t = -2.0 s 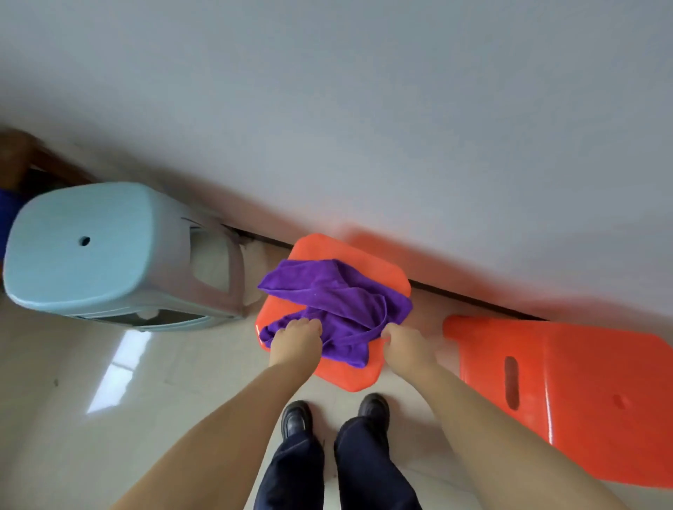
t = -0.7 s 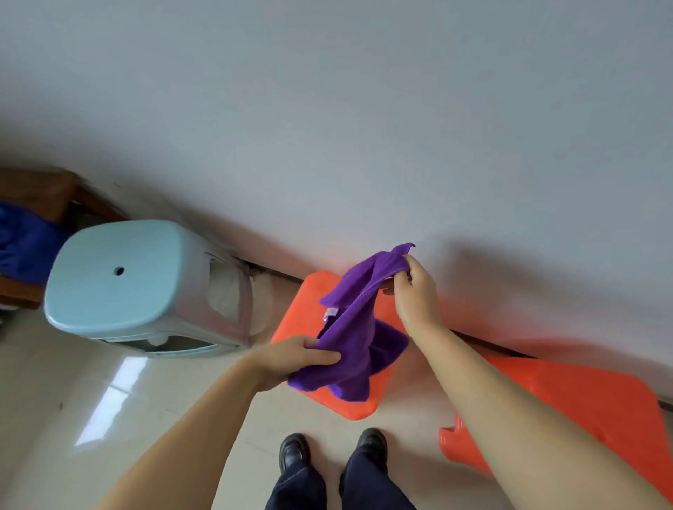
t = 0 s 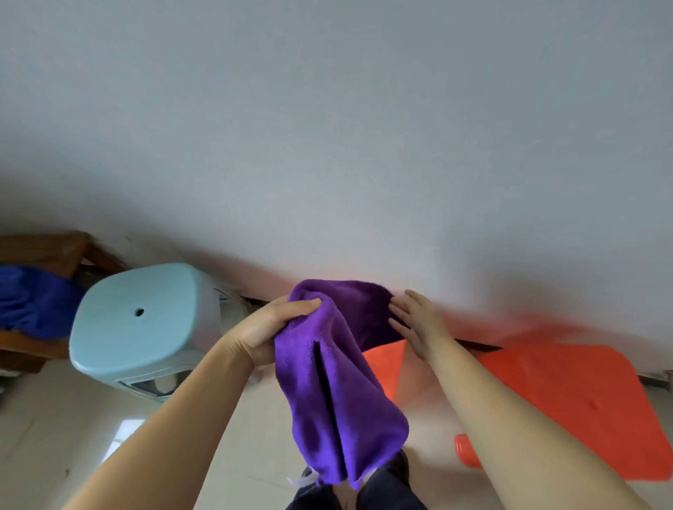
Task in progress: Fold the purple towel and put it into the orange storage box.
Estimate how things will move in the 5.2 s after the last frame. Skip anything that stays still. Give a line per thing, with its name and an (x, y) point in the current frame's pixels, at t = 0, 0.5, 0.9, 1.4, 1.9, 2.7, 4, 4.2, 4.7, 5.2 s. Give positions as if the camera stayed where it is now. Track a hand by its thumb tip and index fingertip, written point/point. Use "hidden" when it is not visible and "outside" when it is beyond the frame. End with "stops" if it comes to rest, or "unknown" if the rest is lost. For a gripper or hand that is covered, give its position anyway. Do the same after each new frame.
purple towel: (336, 379) (308, 323) (297, 307) (275, 318) (285, 316) (332, 290) (338, 256) (347, 264) (351, 269) (354, 353)
left hand: (326, 310)/(334, 310) (307, 284)/(318, 290) (266, 294)/(302, 283) (253, 271)/(297, 261) (203, 194)/(263, 243) (199, 217)/(200, 215) (148, 198)/(146, 206) (180, 201)/(180, 207) (233, 225)/(232, 230) (257, 370)/(258, 375)
right hand: (401, 298)/(401, 290) (306, 384)/(298, 385) (337, 327)/(324, 314) (333, 286)/(317, 303) (370, 279)/(364, 267) (450, 273)/(438, 250) (502, 148)/(511, 151) (499, 157)/(501, 164) (472, 223)/(475, 221) (461, 363)/(458, 362)

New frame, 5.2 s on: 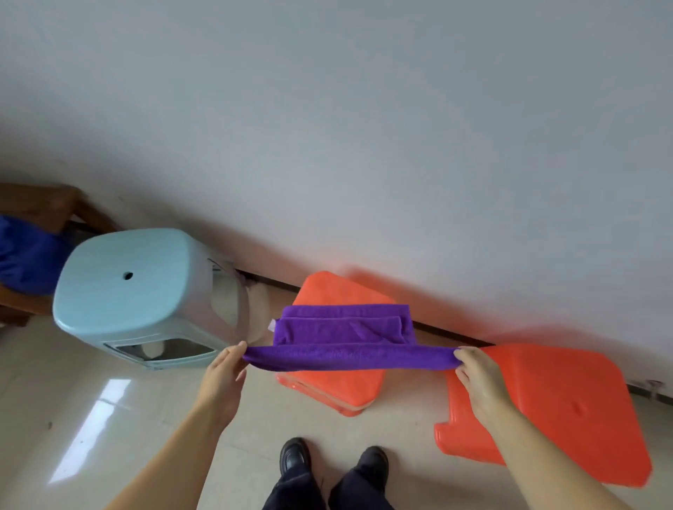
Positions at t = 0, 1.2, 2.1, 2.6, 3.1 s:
purple towel: (347, 339) (340, 360) (314, 334) (326, 328) (398, 338)
left hand: (246, 347)/(247, 353) (289, 361)/(278, 372) (279, 320)/(294, 330) (320, 318)/(325, 313) (370, 326)/(378, 315)
right hand: (455, 357)/(453, 356) (392, 372)/(383, 383) (290, 382)/(282, 354) (356, 318)/(348, 329) (432, 341)/(426, 333)

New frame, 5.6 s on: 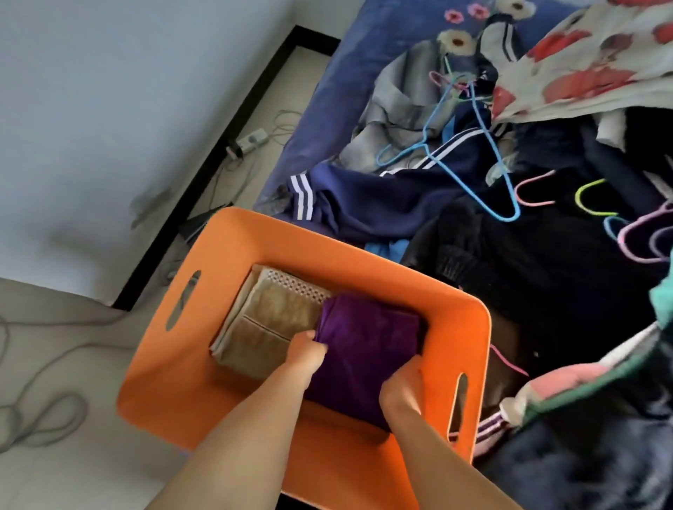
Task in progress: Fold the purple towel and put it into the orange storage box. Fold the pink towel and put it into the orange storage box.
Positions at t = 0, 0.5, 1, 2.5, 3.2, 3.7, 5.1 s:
purple towel: (364, 355) (352, 373) outside hidden hidden hidden hidden
left hand: (325, 351)/(332, 344) (304, 338)/(303, 332) outside unknown

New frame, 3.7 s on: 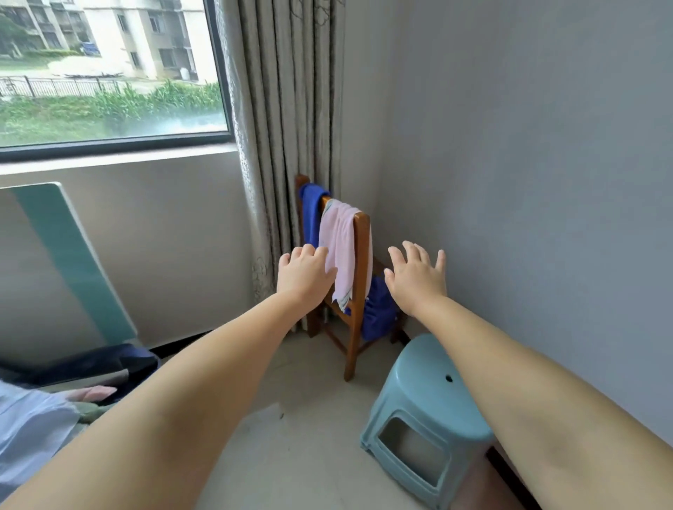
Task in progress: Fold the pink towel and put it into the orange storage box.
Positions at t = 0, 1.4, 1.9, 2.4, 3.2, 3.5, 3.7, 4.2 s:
pink towel with striped edges: (340, 244) (357, 293) (379, 253) (425, 252) (486, 296) (495, 308) (505, 313) (491, 335)
left hand: (333, 265)/(323, 253) (349, 209)/(338, 213) (360, 159)/(358, 162) (423, 132)/(410, 135) (434, 180)/(422, 179) (443, 188)/(446, 184) (443, 198)/(447, 195) (436, 232)/(436, 235)
right hand: (389, 268)/(393, 248) (361, 213)/(372, 231) (385, 172)/(379, 174) (419, 187)/(414, 179) (529, 244)/(536, 239) (565, 253)/(575, 247) (581, 260)/(601, 255) (591, 272)/(596, 265)

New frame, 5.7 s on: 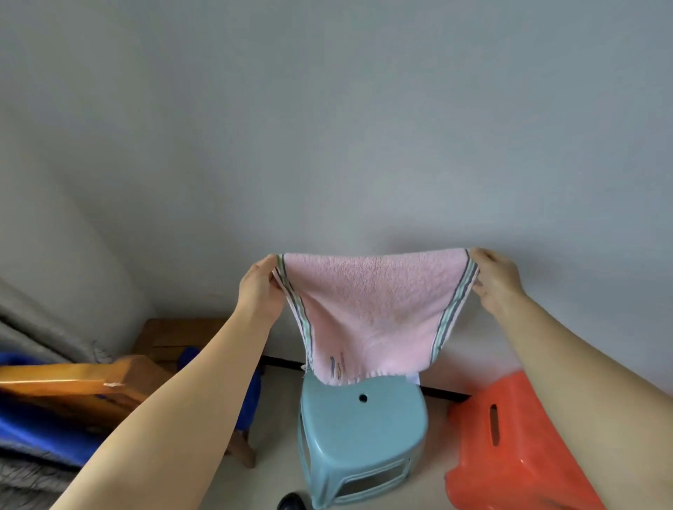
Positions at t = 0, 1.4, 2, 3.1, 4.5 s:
pink towel with striped edges: (373, 313) (373, 406) (371, 409) (337, 400) outside
left hand: (278, 260)/(279, 260) (314, 377)/(317, 373) (319, 425)/(312, 432) (320, 392)/(317, 404) (655, 507)/outside
right hand: (466, 253)/(464, 257) (433, 382)/(432, 383) (419, 405)/(427, 420) (336, 390)/(331, 390) outside

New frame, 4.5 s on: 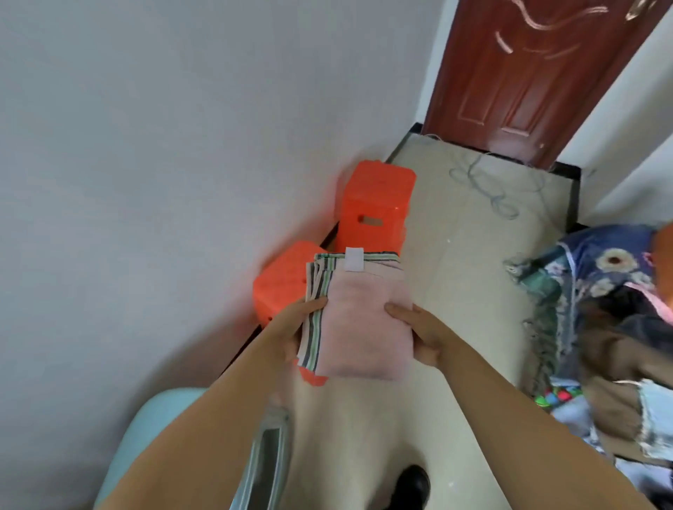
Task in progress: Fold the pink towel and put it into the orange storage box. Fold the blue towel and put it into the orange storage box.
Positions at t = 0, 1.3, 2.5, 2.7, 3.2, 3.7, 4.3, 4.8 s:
pink towel with striped edges: (357, 315) outside outside outside outside hidden hidden hidden
left hand: (328, 303)/(333, 300) outside outside outside outside (507, 81)/(498, 84) (355, 207)/(342, 212) outside
right hand: (383, 308)/(376, 304) outside outside outside outside (538, 90)/(524, 94) (376, 169)/(369, 182) (269, 485)/(257, 493)

